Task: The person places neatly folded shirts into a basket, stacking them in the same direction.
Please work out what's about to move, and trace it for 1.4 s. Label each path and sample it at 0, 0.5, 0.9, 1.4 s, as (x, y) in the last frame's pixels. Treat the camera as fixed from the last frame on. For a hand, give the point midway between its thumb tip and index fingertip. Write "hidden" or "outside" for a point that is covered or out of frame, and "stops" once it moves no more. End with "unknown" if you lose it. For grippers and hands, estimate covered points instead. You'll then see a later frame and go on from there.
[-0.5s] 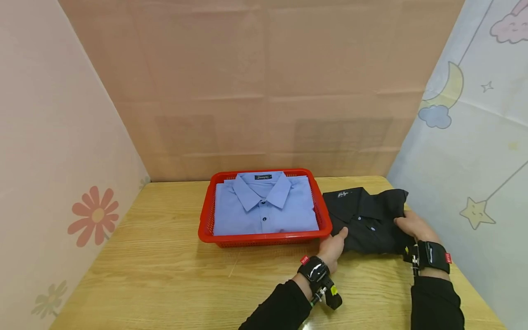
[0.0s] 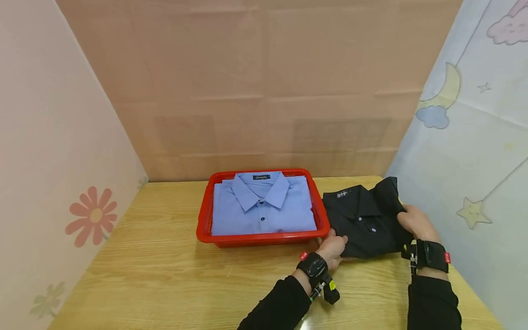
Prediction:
folded black collared shirt: (367, 221) (378, 209) (378, 197) hidden
left hand: (348, 236) (364, 228) (364, 217) unknown

